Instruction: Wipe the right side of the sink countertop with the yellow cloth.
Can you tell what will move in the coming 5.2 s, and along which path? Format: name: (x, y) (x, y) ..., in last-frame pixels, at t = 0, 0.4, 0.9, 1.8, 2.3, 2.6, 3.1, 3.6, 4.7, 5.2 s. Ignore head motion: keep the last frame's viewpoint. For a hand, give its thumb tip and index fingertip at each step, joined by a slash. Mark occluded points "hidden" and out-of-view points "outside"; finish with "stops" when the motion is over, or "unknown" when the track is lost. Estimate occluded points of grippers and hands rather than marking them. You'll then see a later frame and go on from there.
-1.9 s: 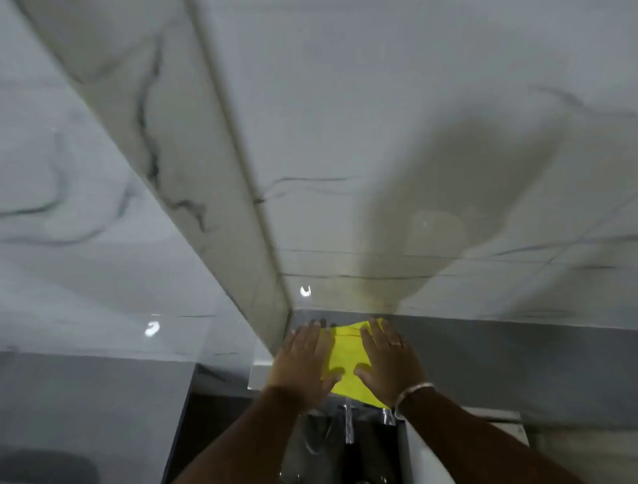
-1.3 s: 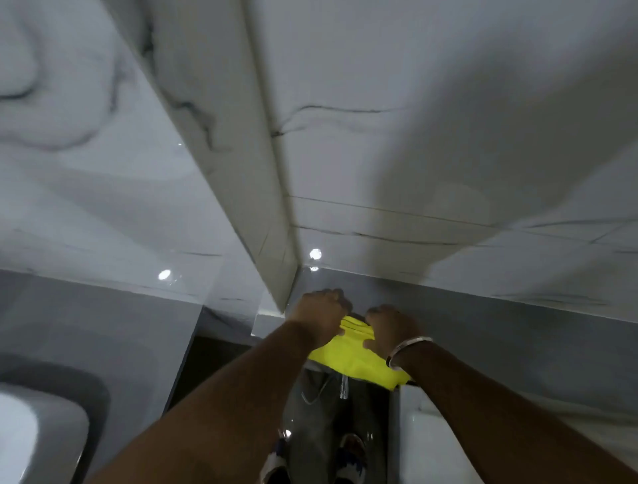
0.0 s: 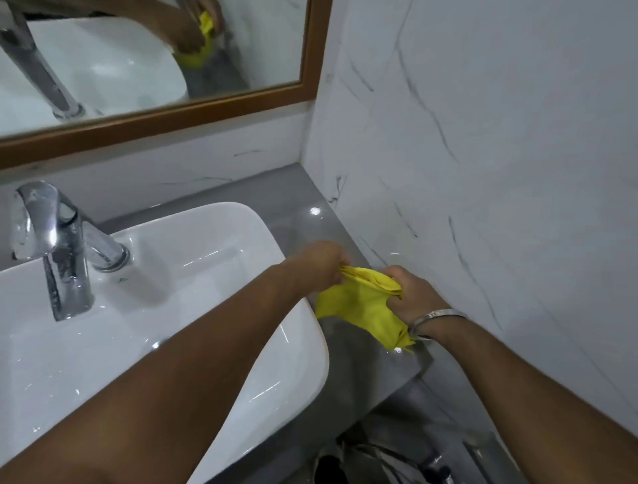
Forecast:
yellow cloth: (365, 304) (350, 282) (319, 221) (342, 301) (369, 320) (362, 348) (376, 341) (383, 337) (303, 429) outside
left hand: (340, 278)/(341, 271) (311, 248)/(304, 222) (305, 248)/(298, 205) (313, 254)/(299, 206) (310, 257)/(305, 219) (310, 274)/(302, 249) (318, 406)/(284, 345) (319, 396)/(269, 343) outside/(39, 453) outside
right hand: (390, 299)/(378, 278) (355, 319)/(352, 279) (303, 229)/(304, 214) (326, 318)/(315, 293) (350, 315)/(361, 290) (342, 361)/(341, 330) (358, 346)/(360, 316) (352, 353)/(359, 323) (271, 467)/(275, 415) outside/(196, 474)

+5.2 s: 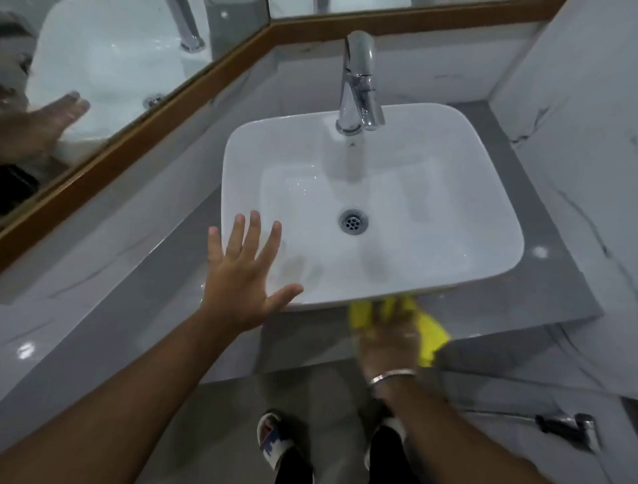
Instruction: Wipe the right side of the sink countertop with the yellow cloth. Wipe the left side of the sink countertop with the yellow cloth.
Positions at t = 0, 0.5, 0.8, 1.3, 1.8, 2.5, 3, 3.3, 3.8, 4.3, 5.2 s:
yellow cloth: (397, 326) (340, 334) (353, 332) (338, 337) (346, 337) (359, 364) (209, 343) (216, 335) (216, 267) (217, 259) (86, 378)
left hand: (300, 283)/(276, 227) (299, 286)/(278, 228) (300, 286)/(278, 228) (300, 287)/(278, 229) (287, 283)/(272, 230) (335, 370)/(338, 355) (213, 355)/(208, 323) (232, 349)/(221, 319) (224, 274)/(205, 246) (227, 263)/(218, 234) (137, 368)/(114, 344)
right hand: (353, 332)/(367, 309) (307, 333)/(315, 310) (346, 335)/(349, 314) (325, 357)/(320, 322) (317, 339)/(332, 313) (228, 304)/(233, 252) (233, 295)/(230, 253) (235, 296)/(234, 256) (237, 295)/(234, 256) (237, 296)/(234, 257) (226, 295)/(233, 259)

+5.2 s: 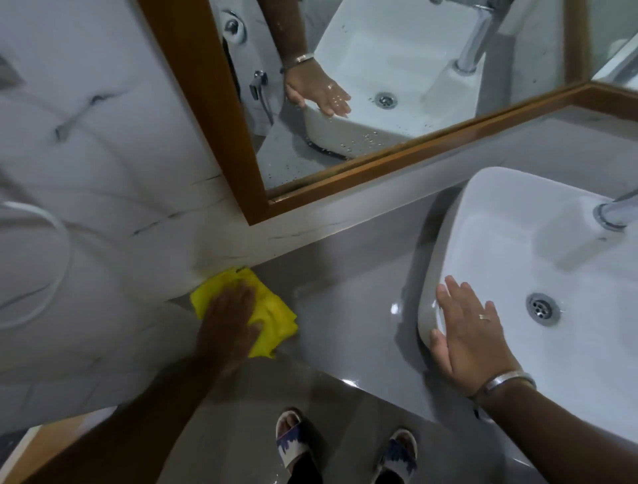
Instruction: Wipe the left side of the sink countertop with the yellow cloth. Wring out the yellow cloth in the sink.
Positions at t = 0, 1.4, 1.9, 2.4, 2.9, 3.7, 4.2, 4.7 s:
yellow cloth: (244, 311) (329, 335) (314, 357) (575, 372) outside outside (618, 337) (617, 323)
left hand: (282, 327)/(271, 294) (324, 345)/(317, 313) (286, 367)/(291, 335) (510, 354)/(536, 294) (612, 317)/(604, 305) outside (606, 347)/(609, 340) (577, 303)/(573, 297)
right hand: (434, 330)/(440, 294) (399, 377)/(390, 331) (330, 370)/(336, 337) (596, 404)/(585, 389) outside (636, 297)/(606, 290) (603, 349)/(608, 341) (612, 346)/(634, 354)

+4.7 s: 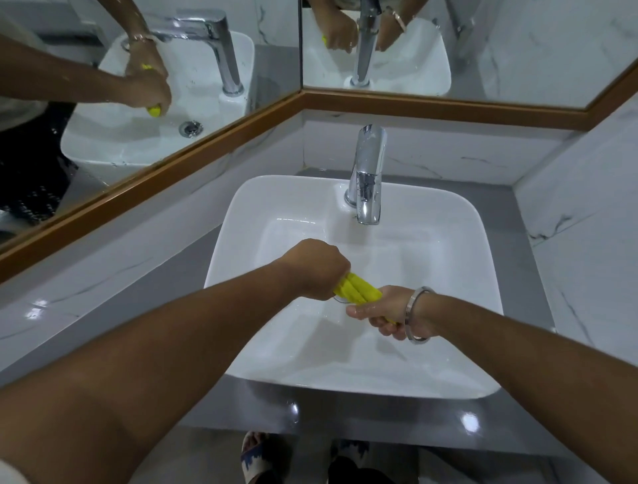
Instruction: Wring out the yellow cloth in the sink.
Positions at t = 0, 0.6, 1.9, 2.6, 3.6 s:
yellow cloth: (357, 290) (355, 288) (352, 303) (404, 304) outside
left hand: (332, 281)/(330, 276) (341, 295)/(335, 282) (325, 315)/(347, 280) (357, 279)/(367, 246) outside
right hand: (347, 314)/(368, 314) (355, 305)/(374, 299) (379, 305)/(394, 293) (456, 323)/(457, 320) outside

